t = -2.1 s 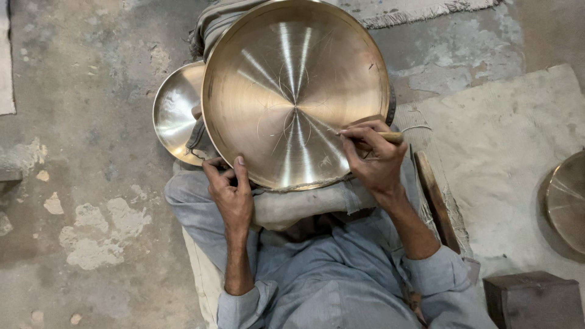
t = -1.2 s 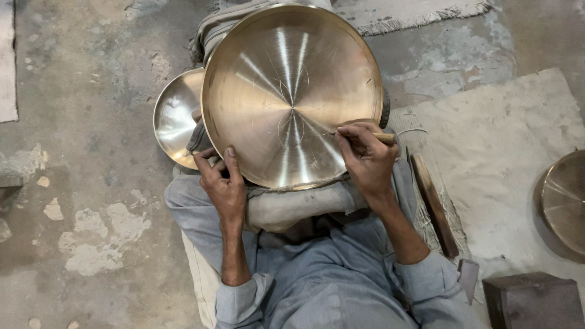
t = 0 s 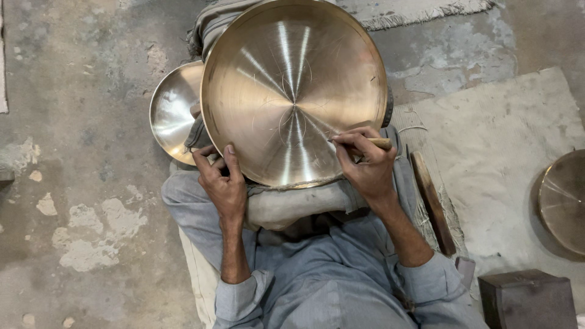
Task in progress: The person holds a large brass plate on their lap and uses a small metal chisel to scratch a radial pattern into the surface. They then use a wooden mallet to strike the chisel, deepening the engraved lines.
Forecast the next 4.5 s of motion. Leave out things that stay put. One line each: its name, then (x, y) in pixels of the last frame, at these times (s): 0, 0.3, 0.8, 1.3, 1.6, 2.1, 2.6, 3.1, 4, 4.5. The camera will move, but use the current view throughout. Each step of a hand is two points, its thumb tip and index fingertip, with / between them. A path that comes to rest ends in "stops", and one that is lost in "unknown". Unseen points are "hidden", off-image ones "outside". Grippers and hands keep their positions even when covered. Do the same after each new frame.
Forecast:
small engraving chisel: (362, 142) (360, 143) (358, 144) (359, 148) (355, 149) (353, 152) (410, 143) (403, 110) (342, 128) (313, 124)
left hand: (230, 148)/(219, 148) (229, 148)/(218, 148) (228, 147)/(219, 147) (229, 147)/(219, 146) (229, 147)/(219, 146) (229, 146)/(218, 144) (222, 142)/(213, 143) (230, 149)/(203, 143) (227, 144)/(209, 131) (225, 139)/(204, 120)
right hand: (336, 143)/(336, 137) (333, 146)/(333, 141) (331, 149)/(331, 142) (332, 154)/(330, 147) (331, 157)/(329, 152) (328, 167)/(326, 162) (384, 153)/(386, 146) (377, 113)/(378, 116) (317, 147)/(312, 139) (300, 147)/(295, 141)

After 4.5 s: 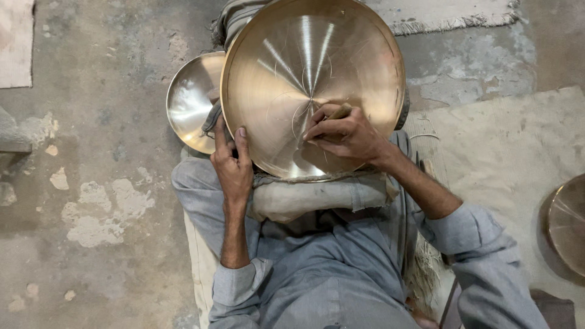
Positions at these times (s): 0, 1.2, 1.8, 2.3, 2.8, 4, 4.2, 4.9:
small engraving chisel: (327, 122) (321, 120) (324, 119) (332, 121) (348, 139) (354, 148) (356, 148) (385, 133)
left hand: (240, 131)/(221, 110) (240, 131)/(222, 112) (240, 132)/(220, 113) (239, 131)/(221, 111) (239, 133)/(220, 115) (238, 133)/(219, 114) (239, 132)/(222, 114) (252, 149)/(234, 143)
right hand: (313, 145)/(308, 138) (312, 148)/(310, 141) (317, 152)/(313, 147) (322, 147)/(319, 140) (325, 151)/(325, 143) (333, 163)/(332, 158) (335, 164)/(334, 158) (356, 130)/(357, 124)

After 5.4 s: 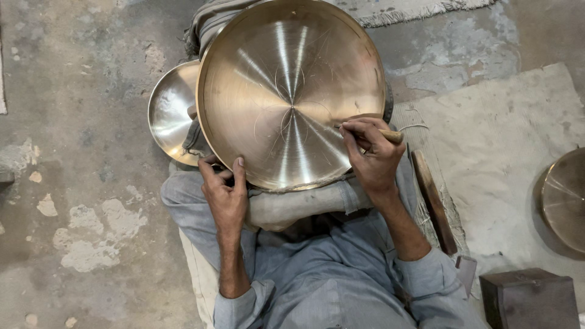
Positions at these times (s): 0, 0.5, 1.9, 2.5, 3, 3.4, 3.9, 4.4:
small engraving chisel: (373, 132) (371, 134) (370, 135) (369, 139) (367, 141) (364, 141) (363, 145) (361, 145)
right hand: (343, 129)/(344, 124) (342, 133)/(341, 128) (343, 132)/(342, 128) (341, 140)/(341, 136) (340, 143)/(339, 139) (338, 146)/(337, 140) (338, 153)/(337, 148) (340, 162)/(335, 158)

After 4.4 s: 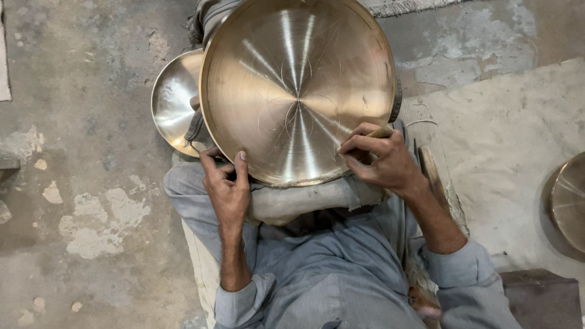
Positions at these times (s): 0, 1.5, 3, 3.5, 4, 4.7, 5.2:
small engraving chisel: (367, 140) (415, 89) (315, 116) (313, 116) (313, 117) (340, 131) (339, 135)
left hand: (241, 153)/(223, 145) (231, 143)/(209, 124) stops
right hand: (346, 157)/(341, 152) (384, 102)/(393, 63) (300, 143)/(297, 138) (302, 148)/(300, 142) (309, 152)/(304, 148) (319, 151)/(317, 145) (318, 151)/(315, 144)

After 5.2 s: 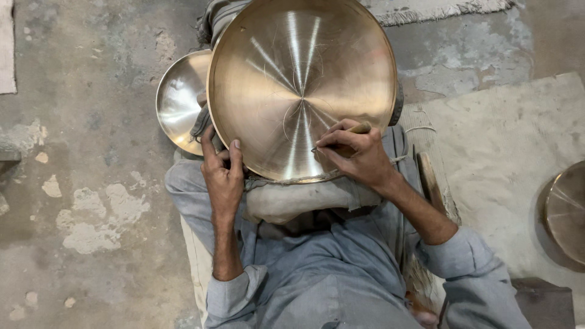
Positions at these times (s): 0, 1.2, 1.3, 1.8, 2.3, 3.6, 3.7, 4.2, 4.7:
small engraving chisel: (343, 137) (382, 141) (379, 140) (379, 133) (377, 133) (371, 142) (370, 143) (368, 148) (365, 148)
left hand: (236, 141)/(214, 122) (233, 138)/(217, 121) (234, 139)/(217, 124) (243, 149)/(224, 136) stops
right hand: (322, 152)/(319, 145) (352, 141)/(351, 135) (351, 140)/(351, 132) (350, 130)/(352, 123) (350, 130)/(351, 126) (343, 144)/(343, 138) (342, 145)/(341, 139) (341, 154)/(340, 149) (342, 162)/(338, 157)

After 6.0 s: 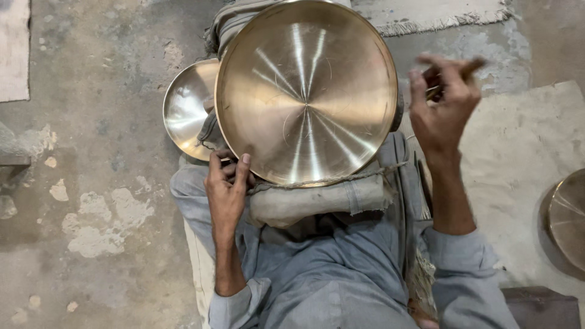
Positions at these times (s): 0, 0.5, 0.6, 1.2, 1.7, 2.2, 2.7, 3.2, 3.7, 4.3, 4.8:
small engraving chisel: (450, 80) (333, 127) (327, 128) (321, 128) (320, 127) (320, 125) (318, 126) (317, 127) (330, 137) (337, 148) (353, 151)
left hand: (246, 157)/(238, 156) (247, 153)/(237, 151) (248, 153)/(237, 152) (248, 154)/(238, 152) (248, 154)/(238, 153) (247, 155)/(238, 154) (247, 155)/(237, 155) (248, 157)/(239, 155) (248, 156)/(238, 156) (247, 156)/(237, 156) (234, 144)/(219, 138)
right hand: (417, 69)/(419, 60) (312, 149)/(309, 141) (305, 149)/(303, 141) (300, 146)/(298, 141) (301, 150)/(299, 146) (302, 150)/(300, 143) (304, 154)/(302, 150) (311, 157)/(307, 152) (313, 159)/(311, 153) (318, 168)/(317, 162) (328, 169)/(329, 163)

